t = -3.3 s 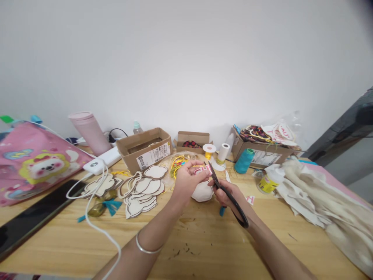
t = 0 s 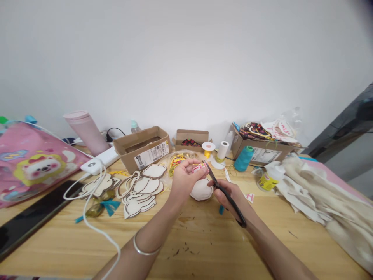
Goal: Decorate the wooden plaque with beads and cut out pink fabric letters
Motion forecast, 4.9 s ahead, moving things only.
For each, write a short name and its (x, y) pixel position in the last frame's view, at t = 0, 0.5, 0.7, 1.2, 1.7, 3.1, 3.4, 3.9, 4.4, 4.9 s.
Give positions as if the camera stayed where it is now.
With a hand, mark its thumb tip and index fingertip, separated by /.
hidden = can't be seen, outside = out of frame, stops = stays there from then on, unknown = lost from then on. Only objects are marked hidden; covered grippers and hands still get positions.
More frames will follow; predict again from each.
black scissors: (224, 191) (224, 192) (224, 192) (224, 192) (224, 191) (235, 184) (237, 182) (238, 182) (237, 183) (225, 194)
small pink and white fabric letter piece: (199, 167) (199, 167) (199, 167) (198, 166) (199, 166) (216, 182) (220, 178) (219, 177) (218, 177) (197, 163)
left hand: (208, 167)/(201, 163) (208, 167)/(201, 163) (207, 167)/(201, 163) (207, 167)/(201, 163) (206, 167)/(201, 163) (215, 175)/(213, 169) (221, 181)/(220, 176) (220, 182)/(215, 171) (219, 178)/(219, 178) (201, 164)/(201, 164)
right hand: (212, 190)/(210, 188) (212, 189)/(210, 189) (211, 189)/(210, 189) (211, 188)/(211, 191) (213, 189)/(211, 190) (220, 183)/(223, 174) (221, 181)/(226, 173) (221, 180)/(225, 173) (222, 179)/(224, 174) (215, 191)/(215, 201)

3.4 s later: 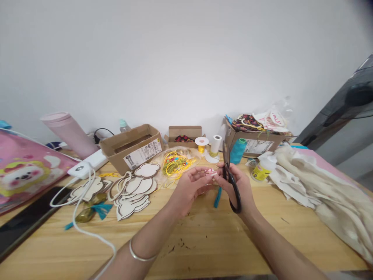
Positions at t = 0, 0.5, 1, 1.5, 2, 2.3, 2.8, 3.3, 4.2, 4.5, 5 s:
black scissors: (229, 176) (229, 176) (228, 176) (217, 188) (220, 187) stops
small pink and white fabric letter piece: (212, 173) (211, 172) (210, 172) (187, 159) (194, 162) (198, 165) stops
left hand: (212, 176)/(212, 171) (211, 177)/(207, 166) (210, 173)/(211, 173) (192, 160)/(192, 160) (198, 164)/(198, 164) (202, 167)/(201, 167) stops
right hand: (213, 176)/(217, 167) (212, 175)/(217, 168) (214, 174)/(216, 168) (205, 187)/(208, 196) (207, 184)/(207, 191) (207, 187)/(208, 193) (211, 183)/(210, 193) stops

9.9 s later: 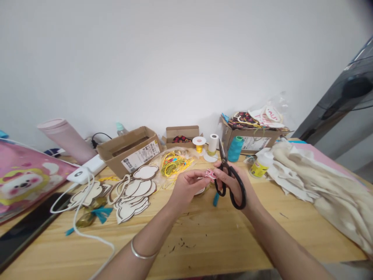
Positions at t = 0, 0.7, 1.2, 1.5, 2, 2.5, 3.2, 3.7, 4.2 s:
black scissors: (228, 173) (216, 162) (209, 176) (209, 176) (210, 176) (210, 177) (211, 178) (224, 168) (224, 168)
small pink and white fabric letter piece: (210, 174) (203, 171) (188, 162) (190, 162) (190, 162) (190, 162) (189, 161) (203, 169) (202, 171)
left hand: (210, 179)/(211, 176) (205, 174)/(208, 176) (195, 166)/(197, 166) (192, 166)/(195, 167) (194, 166)/(197, 166) (194, 165)/(197, 167) (193, 164)/(195, 165) (206, 173)/(208, 172) (205, 175)/(201, 161)
right hand: (214, 169)/(215, 166) (201, 168)/(203, 159) (199, 178)/(205, 167) (200, 176)/(206, 165) (199, 177)/(206, 166) (199, 179)/(206, 168) (201, 178)/(207, 172) (208, 170)/(210, 162) (208, 171)/(211, 163)

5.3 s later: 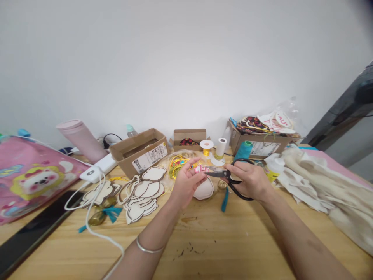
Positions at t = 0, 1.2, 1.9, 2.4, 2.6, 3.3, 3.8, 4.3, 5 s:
black scissors: (230, 177) (230, 180) (234, 185) (234, 186) (232, 186) (234, 186) (238, 189) (240, 175) (228, 175)
small pink and white fabric letter piece: (202, 169) (200, 169) (198, 166) (197, 167) (197, 167) (196, 167) (197, 170) (197, 167) (208, 175)
left hand: (207, 172)/(199, 156) (206, 172)/(199, 157) (203, 168)/(197, 154) (202, 168)/(197, 154) (203, 168)/(197, 155) (204, 170)/(196, 156) (206, 174)/(199, 157) (204, 171)/(200, 161) (212, 175)/(214, 174)
right hand: (226, 175)/(224, 169) (224, 182)/(226, 179) (226, 182)/(225, 196) (224, 182)/(223, 197) (223, 183)/(223, 197) (222, 186)/(234, 198) (224, 188)/(235, 200) (227, 176)/(229, 179) (218, 177)/(218, 169)

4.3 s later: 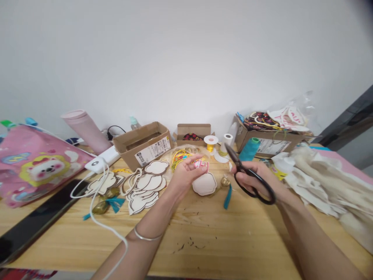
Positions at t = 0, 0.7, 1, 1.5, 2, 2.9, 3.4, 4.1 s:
black scissors: (246, 173) (232, 172) (251, 173) (237, 170) (232, 174) (232, 169) (232, 174) (241, 169)
small pink and white fabric letter piece: (200, 163) (212, 172) (206, 168) (217, 174) (219, 181) (215, 173) (218, 178) (209, 166)
left hand: (208, 167)/(204, 156) (216, 172)/(218, 171) (212, 169)/(209, 167) (220, 175)/(217, 169) (223, 177)/(222, 178) (219, 173)/(217, 171) (219, 172)/(223, 175) (208, 165)/(207, 165)
right hand: (232, 174)/(234, 176) (222, 174)/(222, 166) (238, 175)/(240, 172) (223, 175)/(225, 164) (221, 182)/(223, 172) (218, 174)/(223, 164) (220, 174)/(224, 167) (237, 169)/(229, 162)

